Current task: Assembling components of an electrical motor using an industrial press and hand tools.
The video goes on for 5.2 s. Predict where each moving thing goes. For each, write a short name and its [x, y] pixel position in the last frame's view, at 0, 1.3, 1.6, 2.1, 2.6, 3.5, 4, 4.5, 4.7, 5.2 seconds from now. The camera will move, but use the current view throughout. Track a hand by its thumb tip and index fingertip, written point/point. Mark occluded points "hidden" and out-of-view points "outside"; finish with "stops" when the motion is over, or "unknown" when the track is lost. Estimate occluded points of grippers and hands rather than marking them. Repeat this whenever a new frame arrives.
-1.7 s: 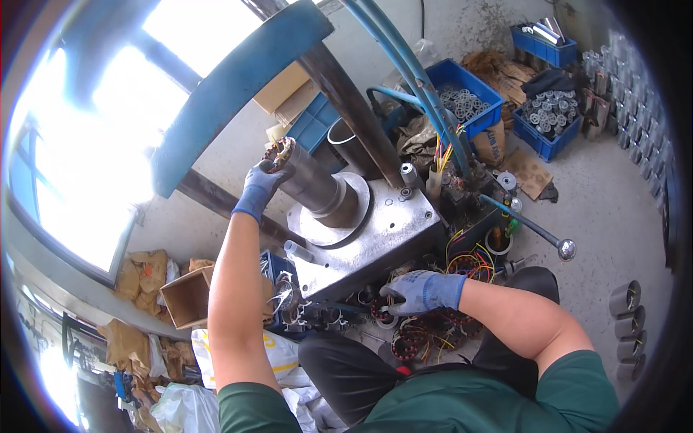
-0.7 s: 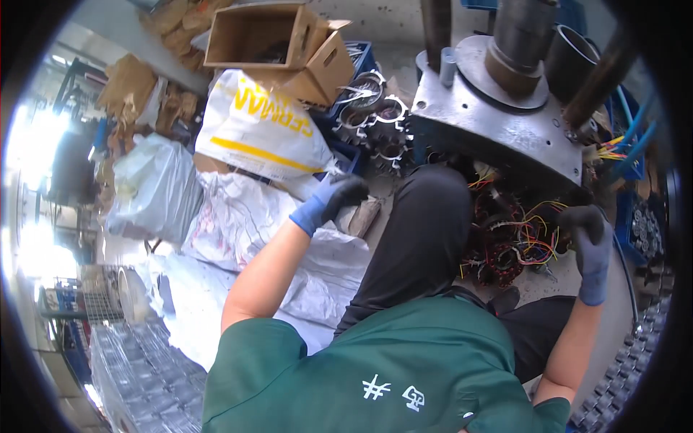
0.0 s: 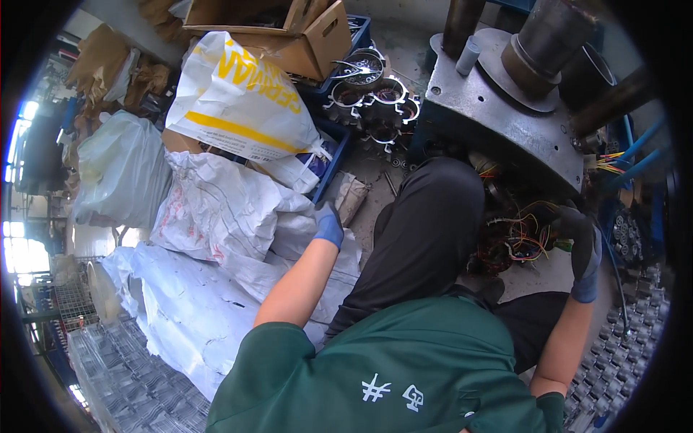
shiny steel motor housing: [346, 199] [348, 151] [364, 141] [375, 113] [536, 102] [562, 125] stops
grey wrapping paper: [348, 198] [345, 147] [361, 138] [378, 112] [541, 105] [531, 112] [296, 267] hidden hidden hidden
white woven sack with red print: [238, 220] [238, 220] [238, 220] [238, 220] [238, 220] [238, 220] [238, 220] [224, 226] [219, 232] [229, 234]
left hand: [316, 204]/[321, 201] [329, 172]/[326, 156] [364, 175]/[358, 159] [338, 164]/[332, 145] [411, 60]/[416, 69] [538, 156]/[540, 87] [302, 263]/[303, 265] [224, 245]/[218, 243] [209, 261]/[201, 255] [252, 253]/[238, 250]
right hand: [579, 216]/[556, 210] [365, 122]/[370, 114] [383, 110]/[388, 101] [418, 94]/[416, 85] [584, 90]/[582, 65] [543, 145]/[542, 84] [545, 197]/[544, 160] [556, 220]/[558, 195] [567, 225]/[567, 202] unknown

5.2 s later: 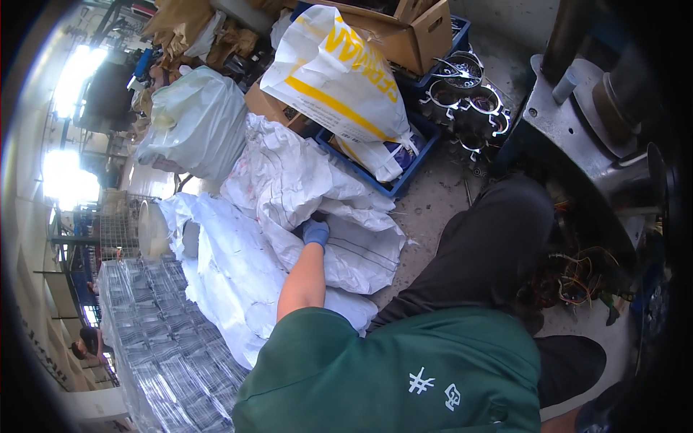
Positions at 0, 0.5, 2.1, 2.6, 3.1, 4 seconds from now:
white woven sack with red print: [309, 200] [306, 203] [302, 196] [300, 200] [385, 286] [385, 286]
left hand: [323, 224]/[310, 218] [402, 202]/[398, 194] [331, 222]/[323, 220] [341, 221]/[339, 225] [407, 151]/[413, 142] [648, 160]/[648, 132]

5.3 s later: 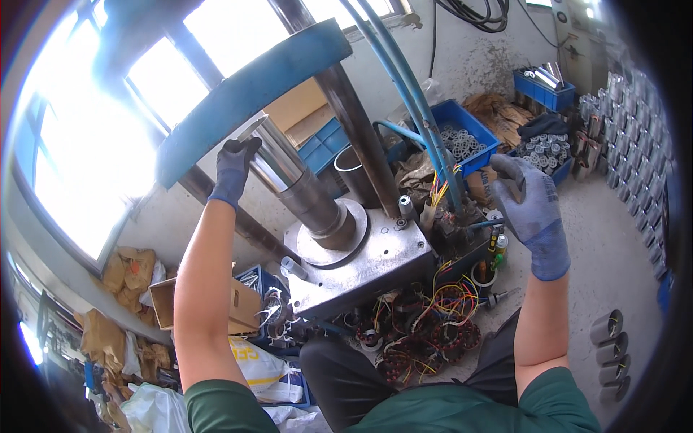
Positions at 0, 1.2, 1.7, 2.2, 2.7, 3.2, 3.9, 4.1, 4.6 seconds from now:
blue press lever with ball knob: [484, 224] [485, 248] [493, 271] [489, 270] [488, 267] [478, 257] [484, 266] [489, 271] [492, 268]
left hand: [260, 141]/[251, 149] [263, 145]/[244, 138] [331, 239]/[310, 229] [338, 239]/[311, 226] [339, 237]/[312, 224] unknown
right hand: [497, 184]/[498, 162] [509, 264]/[509, 249] [514, 328]/[526, 325] [521, 321]/[532, 319] [526, 319]/[535, 314] [530, 283]/[524, 266] [529, 318]/[525, 307] [528, 329]/[528, 319] [531, 321]/[534, 312]

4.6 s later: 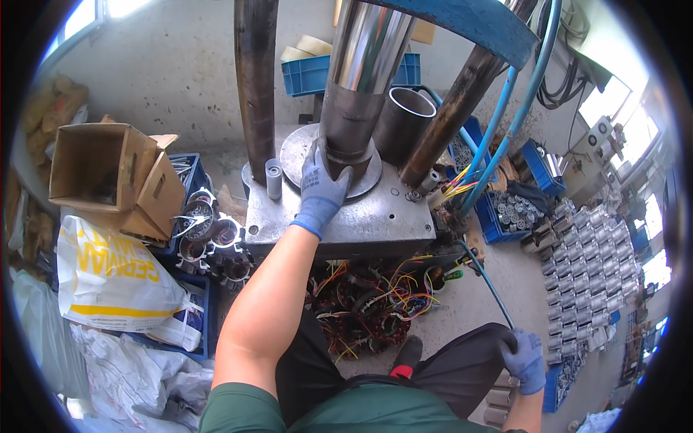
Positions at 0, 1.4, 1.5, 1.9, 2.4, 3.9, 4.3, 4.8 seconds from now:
blue press lever with ball knob: [489, 286] [493, 277] [494, 276] [495, 281] [493, 280] [495, 268] [524, 230] hidden
right hand: [501, 345]/[509, 338] [514, 333]/[512, 324] [513, 335]/[511, 325] [514, 337]/[511, 327] [516, 337]/[512, 327] [534, 311]/[532, 298] [571, 189]/[574, 173] [546, 168]/[549, 159]

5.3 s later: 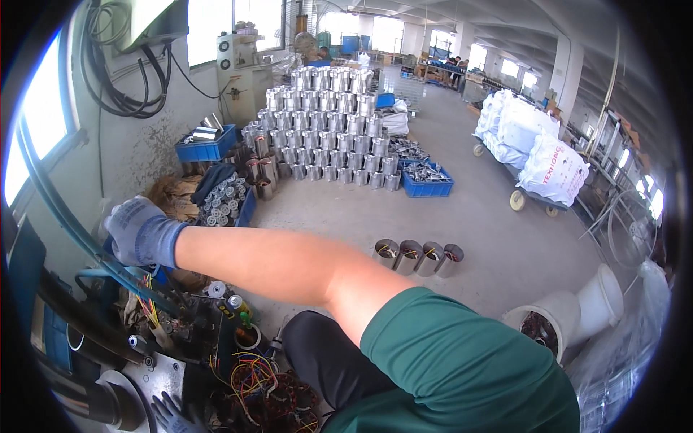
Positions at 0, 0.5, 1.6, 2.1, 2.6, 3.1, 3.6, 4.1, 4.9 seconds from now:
shiny steel motor housing: hidden hidden hidden hidden [128, 402] [200, 399] [226, 395] [294, 277] [391, 328]
dark steel guide sleeve: [92, 402] [92, 402] [92, 402] [105, 411] [98, 419] [148, 398] [164, 395] [172, 395] [155, 403]
left hand: [190, 404]/[162, 393] [244, 395]/[230, 373] [156, 381]/[158, 379] [113, 405]/[115, 390] [123, 418]/[121, 410] [133, 378]/[130, 375] [130, 369]/[128, 378] [126, 374]/[121, 373] [114, 366]/[114, 372]
right hand: [118, 245]/[121, 232] [118, 245]/[120, 236] [168, 332]/[153, 303] unknown

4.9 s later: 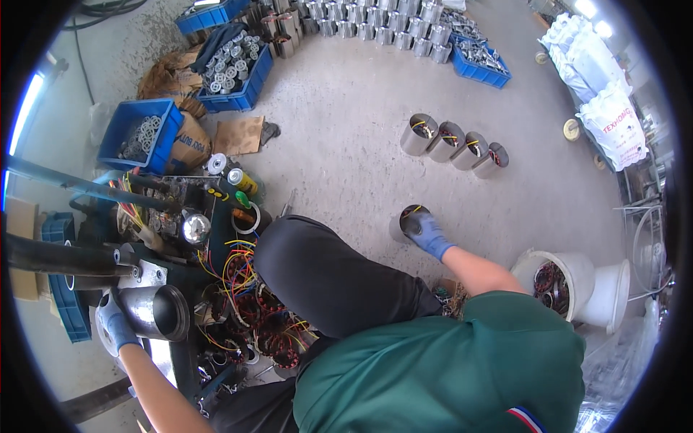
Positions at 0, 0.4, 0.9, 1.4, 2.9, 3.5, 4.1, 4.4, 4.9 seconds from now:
shiny steel motor housing: [408, 224] [405, 219] [386, 150] [374, 130] [358, 170] [358, 170] hidden hidden hidden
dark steel guide sleeve: [152, 313] [148, 317] [148, 329] [147, 339] [156, 322] [149, 328] [93, 333] [86, 340] [89, 341]
wound stator with colored leads: [413, 214] [407, 219] [387, 149] [376, 127] [318, 219] hidden hidden hidden hidden
left hand: [110, 287]/[113, 292] [108, 290]/[113, 291] [108, 301]/[113, 305] [104, 312]/[109, 315] [111, 308]/[106, 309] [158, 326]/[148, 335] [108, 345]/[109, 320] [103, 350]/[91, 324] [113, 341]/[118, 328]
right hand: [405, 231]/[411, 214] [409, 225]/[408, 224] [388, 152]/[390, 155] [373, 141]/[375, 138] [178, 317]/[175, 308] [163, 321]/[151, 309] [115, 349]/[106, 330] [99, 350]/[86, 323] [82, 349]/[74, 326]

